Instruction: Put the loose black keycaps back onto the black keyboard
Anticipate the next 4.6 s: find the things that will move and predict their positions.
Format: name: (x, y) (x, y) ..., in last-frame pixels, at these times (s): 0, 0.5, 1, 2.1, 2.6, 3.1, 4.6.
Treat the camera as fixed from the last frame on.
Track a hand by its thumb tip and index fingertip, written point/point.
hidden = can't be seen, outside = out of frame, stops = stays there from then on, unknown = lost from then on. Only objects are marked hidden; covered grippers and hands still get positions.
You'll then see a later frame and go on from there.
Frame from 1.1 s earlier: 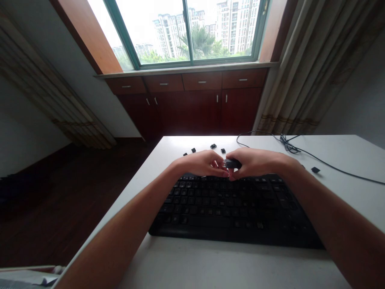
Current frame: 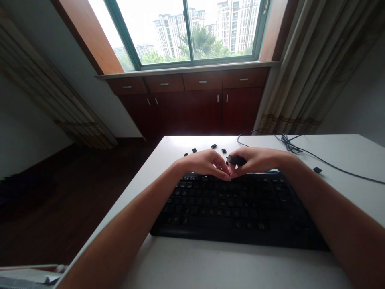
black hand tool with metal tip: (237, 161) (231, 160) (234, 155) (234, 168) (239, 148) (238, 148) (217, 174)
black keycap: hidden hidden (225, 164) hidden hidden hidden (199, 178)
left hand: (230, 181)/(228, 176) (228, 170)/(221, 169) (229, 163)/(223, 166) (226, 163)/(221, 165) (216, 170)/(208, 170) (212, 178)/(206, 176) (194, 175)/(196, 177)
right hand: (233, 178)/(234, 174) (229, 178)/(231, 167) (227, 171)/(230, 161) (231, 182)/(236, 176) (218, 141)/(236, 156) (213, 144)/(232, 163) (208, 180)/(203, 178)

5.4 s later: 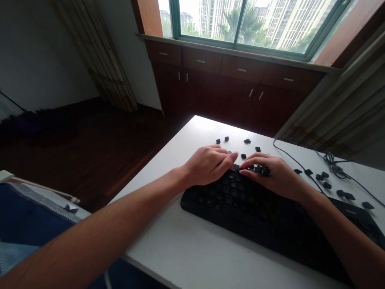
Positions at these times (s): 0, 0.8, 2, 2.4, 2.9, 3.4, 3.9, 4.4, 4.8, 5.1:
black hand tool with metal tip: (260, 170) (258, 171) (256, 173) (256, 172) (257, 174) (259, 170) (258, 171) (280, 150) (262, 149) (301, 136)
left hand: (238, 156)/(234, 171) (238, 157)/(233, 169) (238, 159)/(232, 170) (238, 158)/(232, 170) (238, 159)/(232, 170) (238, 159)/(232, 170) (237, 159)/(230, 171) (234, 152)/(232, 164) (225, 142)/(226, 155) (220, 139)/(219, 147)
right hand: (244, 173)/(242, 170) (242, 175)/(245, 172) (244, 175)/(239, 174) (244, 174)/(239, 172) (245, 175)/(239, 174) (244, 173)/(240, 172) (245, 174)/(241, 174) (253, 138)/(277, 167) (238, 140)/(255, 163) (277, 118)/(295, 144)

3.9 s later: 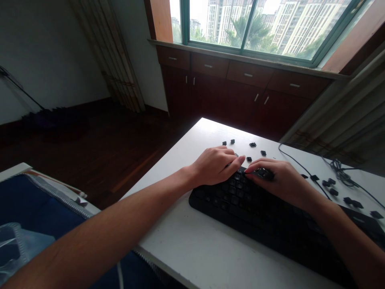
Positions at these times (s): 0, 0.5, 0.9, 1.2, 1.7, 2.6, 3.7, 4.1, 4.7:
black hand tool with metal tip: (264, 173) (287, 153) (270, 152) (308, 140) (275, 157) (260, 168) (256, 156) (324, 180) (367, 209)
left hand: (244, 160)/(237, 172) (241, 153)/(238, 166) (233, 144)/(232, 157) (227, 142)/(226, 149) (228, 147)/(222, 148) (214, 218)/(227, 207) (222, 230)/(231, 211) (222, 156)/(228, 150) (227, 135)/(224, 135)
right hand: (250, 176)/(247, 176) (261, 141)/(283, 169) (247, 143)/(262, 165) (285, 123)/(302, 148) (261, 156)/(263, 161) (251, 170)/(255, 177) (248, 158)/(243, 152) (306, 176)/(299, 169) (347, 196)/(342, 184)

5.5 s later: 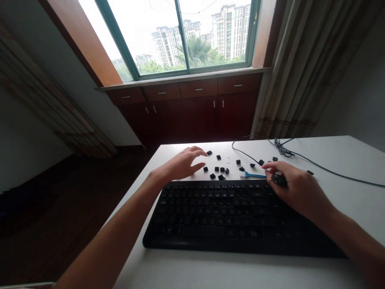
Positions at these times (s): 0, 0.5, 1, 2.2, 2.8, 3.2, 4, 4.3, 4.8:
black keycap: (217, 169) (217, 169) (216, 168) (211, 154) (208, 160) (207, 164) hidden hidden hidden
black keycap: (222, 169) (222, 169) (220, 170) (214, 150) (212, 156) hidden hidden hidden (253, 173)
left hand: (205, 166)/(208, 157) (221, 172)/(226, 169) (221, 173)/(225, 174) (210, 150)/(215, 147) (213, 154)/(214, 156) (217, 159)/(213, 161) (215, 168)/(215, 163) (235, 162)/(231, 162) (265, 165)/(258, 163)
right hand: (270, 176)/(264, 168) (271, 176)/(266, 168) (269, 178)/(263, 171) (269, 178)/(264, 172) (269, 178)/(263, 172) (269, 178)/(264, 172) (271, 177)/(265, 171) (266, 179)/(260, 169) (262, 181)/(260, 175)

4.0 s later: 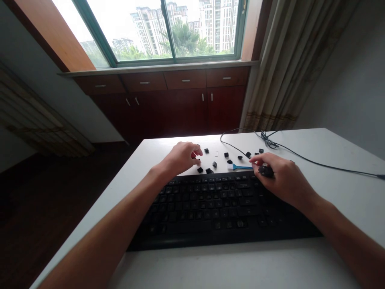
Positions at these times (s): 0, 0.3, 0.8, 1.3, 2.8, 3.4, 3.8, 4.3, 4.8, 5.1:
black hand tool with metal tip: (266, 171) (264, 173) (270, 175) (269, 176) (295, 200) (296, 199) (294, 196) (313, 167) (324, 172) (294, 180)
black keycap: hidden hidden (240, 165) (244, 165) (268, 197) (269, 196) (269, 196) hidden hidden hidden
left hand: (202, 162)/(202, 157) (222, 155)/(218, 155) (251, 156)/(245, 155) (249, 159)/(245, 153) (222, 261)/(230, 259) (221, 255)/(228, 255) (220, 254)/(228, 254) (220, 255)/(228, 255) (222, 257)/(226, 257) (220, 257)/(225, 257)
right hand: (257, 168)/(251, 162) (252, 170)/(247, 161) (248, 172)/(246, 166) (249, 171)/(246, 165) (277, 205)/(269, 197) (275, 205)/(270, 197) (275, 207)/(269, 194) (281, 157)/(306, 187) (280, 165)/(306, 196) (265, 173)/(285, 200)

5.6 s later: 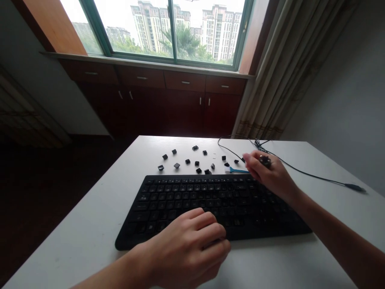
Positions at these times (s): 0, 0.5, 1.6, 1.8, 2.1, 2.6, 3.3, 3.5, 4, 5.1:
black hand tool with metal tip: (265, 161) (219, 164) (243, 211) (244, 215) (247, 226) (293, 182) (291, 187) (291, 188) (311, 175) (319, 163)
black keycap: (213, 166) (212, 166) (220, 204) (221, 203) (219, 207) (268, 179) (265, 182) (265, 182) hidden hidden
left hand: (222, 252)/(225, 251) (220, 252)/(225, 248) (211, 214)/(219, 198) (214, 213)/(218, 195) (214, 215)/(219, 199) (213, 220)/(226, 214) (211, 221)/(226, 216) (211, 219)/(226, 216) (212, 222)/(227, 219) (213, 225)/(227, 222)
right hand: (245, 157)/(249, 170) (212, 169)/(214, 166) (229, 209)/(220, 200) (229, 211)/(218, 199) (230, 219)/(219, 209) (275, 186)/(270, 183) (274, 190)/(267, 188) (275, 190)/(268, 188) (285, 174)/(299, 188) (285, 152)/(295, 176)

